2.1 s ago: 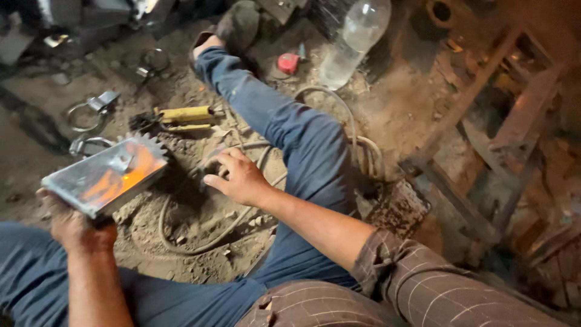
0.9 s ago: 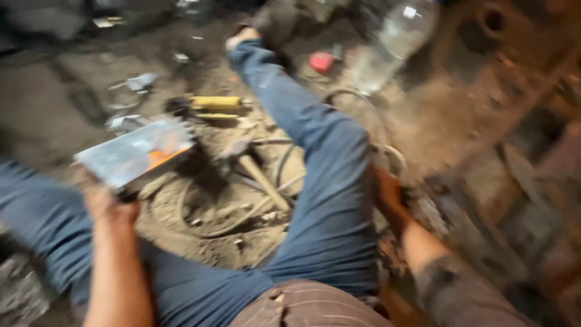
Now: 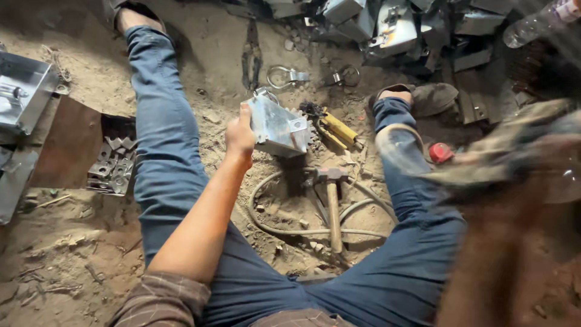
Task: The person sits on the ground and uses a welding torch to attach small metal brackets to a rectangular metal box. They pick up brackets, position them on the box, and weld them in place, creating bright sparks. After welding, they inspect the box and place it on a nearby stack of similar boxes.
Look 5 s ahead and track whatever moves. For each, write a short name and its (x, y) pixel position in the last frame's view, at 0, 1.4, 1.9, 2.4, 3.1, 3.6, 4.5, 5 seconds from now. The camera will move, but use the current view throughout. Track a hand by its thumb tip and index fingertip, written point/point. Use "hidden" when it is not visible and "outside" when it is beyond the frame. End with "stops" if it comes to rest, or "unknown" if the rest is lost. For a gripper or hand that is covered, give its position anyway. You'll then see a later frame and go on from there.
yellow welding electrode holder: (504, 153) (342, 183) (344, 187) (341, 182) (341, 185) (340, 185) (360, 185) (361, 186)
left hand: (244, 104)/(261, 122) (254, 108)/(259, 136) (253, 109)/(261, 133) (253, 109)/(261, 133) (251, 108)/(258, 133) (250, 107)/(260, 131) (250, 109)/(258, 135) (246, 110)/(255, 135)
right hand: (423, 130)/(436, 120) (316, 205)/(341, 177) (320, 202)/(342, 183) (317, 202)/(337, 181) (318, 208)/(340, 189) (318, 207)/(339, 193) (334, 203)/(354, 183) (334, 202)/(354, 181)

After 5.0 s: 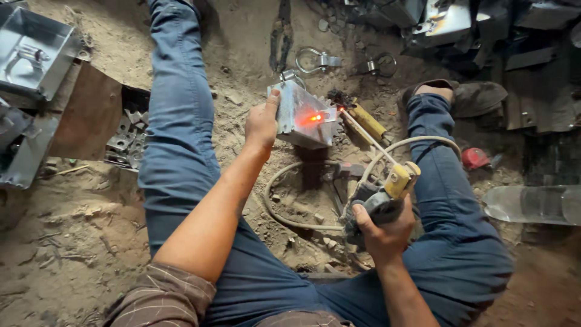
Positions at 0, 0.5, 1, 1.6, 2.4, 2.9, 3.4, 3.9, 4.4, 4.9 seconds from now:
rectangular galvanized metal box: (302, 115) (294, 121) (293, 128) (295, 127) (291, 128) (290, 129) (292, 127) (297, 123) (302, 117) (306, 118)
yellow welding electrode holder: (389, 193) (395, 183) (374, 173) (367, 170) (356, 168) (355, 168) (377, 163) (377, 164) (374, 170) (362, 165)
left hand: (275, 93)/(280, 121) (250, 102)/(270, 108) (266, 125)/(271, 131) (269, 127)/(274, 134) (261, 126)/(274, 131) (266, 123)/(274, 131) (266, 127)/(274, 134) (271, 125)/(278, 130) (265, 113)/(280, 117) (260, 116)/(280, 118)
right hand: (356, 206)/(382, 187) (366, 195)/(378, 182) (346, 188)/(359, 171) (335, 187)/(357, 172) (329, 188)/(349, 167) (328, 188)/(345, 174) (345, 182)/(360, 171) (345, 180)/(361, 161) (344, 183)/(364, 162) (335, 179)/(353, 167)

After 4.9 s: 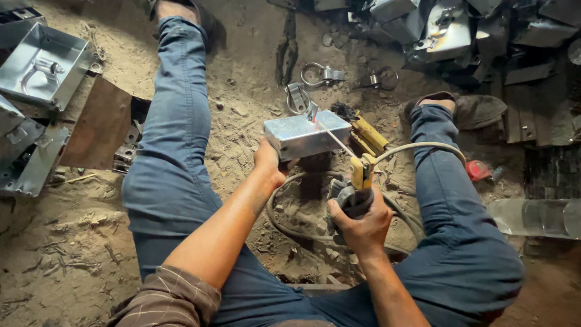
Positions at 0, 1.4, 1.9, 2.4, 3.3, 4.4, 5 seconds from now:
rectangular galvanized metal box: (307, 135) (304, 132) (311, 133) (312, 141) (314, 122) stops
yellow welding electrode holder: (360, 186) (357, 183) (384, 191) (384, 190) (373, 186) (368, 183) (385, 188)
left hand: (260, 135)/(281, 136) (267, 125)/(287, 134) (269, 128)/(290, 128) (270, 129)/(290, 129) (279, 109)/(283, 125) (278, 108)/(286, 126) (281, 109)/(285, 131)
right hand: (333, 201)/(351, 188) (335, 202)/(359, 191) (351, 200)/(374, 189) (350, 201)/(373, 184) (342, 203)/(363, 194) (339, 204)/(360, 195) (352, 201)/(382, 182)

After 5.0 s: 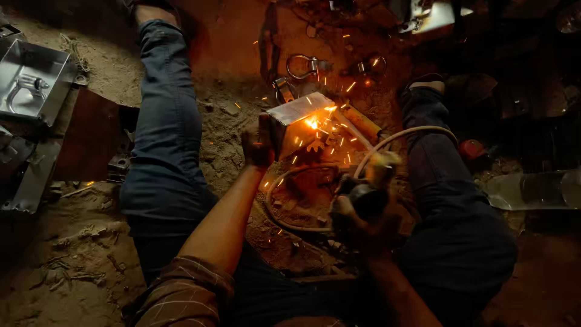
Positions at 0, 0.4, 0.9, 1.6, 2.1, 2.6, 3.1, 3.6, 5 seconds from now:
yellow welding electrode holder: (374, 183) (375, 184) (373, 184) (381, 186) (371, 182) (364, 169) (363, 170) (362, 169) (373, 172)
left hand: (266, 114)/(273, 135) (266, 115)/(273, 132) (267, 115)/(272, 133) (250, 112)/(268, 113) (268, 105)/(268, 118) (270, 151)/(262, 134) (272, 144)/(265, 125) (273, 142)/(265, 124) (316, 181)/(310, 156)
right hand: (344, 199)/(372, 178) (344, 199)/(365, 186) (342, 201)/(362, 188) (346, 195)/(369, 186) (340, 194)/(362, 185) (336, 184)/(357, 178) (335, 185)/(356, 180) (334, 185)/(357, 177) (343, 183)/(364, 173)

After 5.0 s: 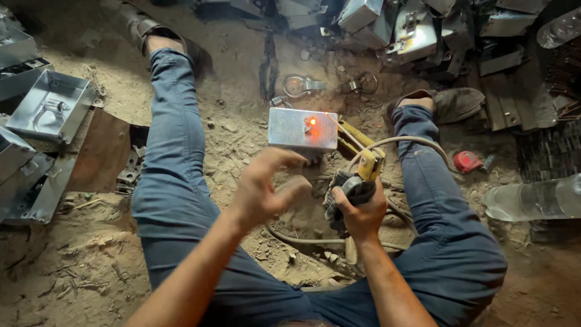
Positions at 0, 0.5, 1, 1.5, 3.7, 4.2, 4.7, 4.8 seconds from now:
yellow welding electrode holder: (364, 178) (361, 178) (360, 177) (359, 174) (356, 184) (354, 176) (355, 169) (355, 170)
left hand: (307, 185)/(302, 161) (393, 325)/(409, 276) outside/(411, 289) (386, 288)/(381, 261) (199, 161)/(189, 155) (140, 175)/(130, 175) (131, 166)/(128, 162) (129, 168)/(129, 164)

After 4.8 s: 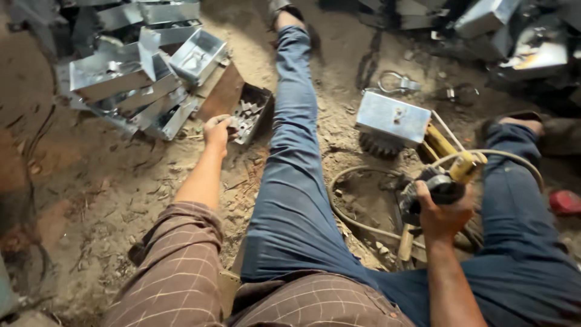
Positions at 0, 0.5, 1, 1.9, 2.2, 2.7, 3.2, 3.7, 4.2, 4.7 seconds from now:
yellow welding electrode holder: (453, 179) (447, 172) (446, 175) (442, 177) (433, 174) (426, 169) (423, 149) (414, 147) (408, 146) (409, 146)
small metal bracket with hole: (232, 123) (228, 122) (269, 115) (363, 101) (359, 137) (367, 125) (364, 128) (365, 127) stops
left hand: (228, 120)/(229, 116) (233, 123)/(227, 126) (232, 130)/(233, 123) (353, 107)/(354, 108) (358, 140)/(356, 141) (366, 131)/(365, 131) stops
right hand: (419, 182)/(443, 183) (413, 179)/(437, 179) (411, 182)/(436, 180) (411, 182)/(435, 184) (401, 182)/(424, 178) (394, 177)/(417, 169) (394, 163)/(414, 157) (388, 161)/(406, 155) (382, 159)/(402, 147) (383, 161)/(403, 152)

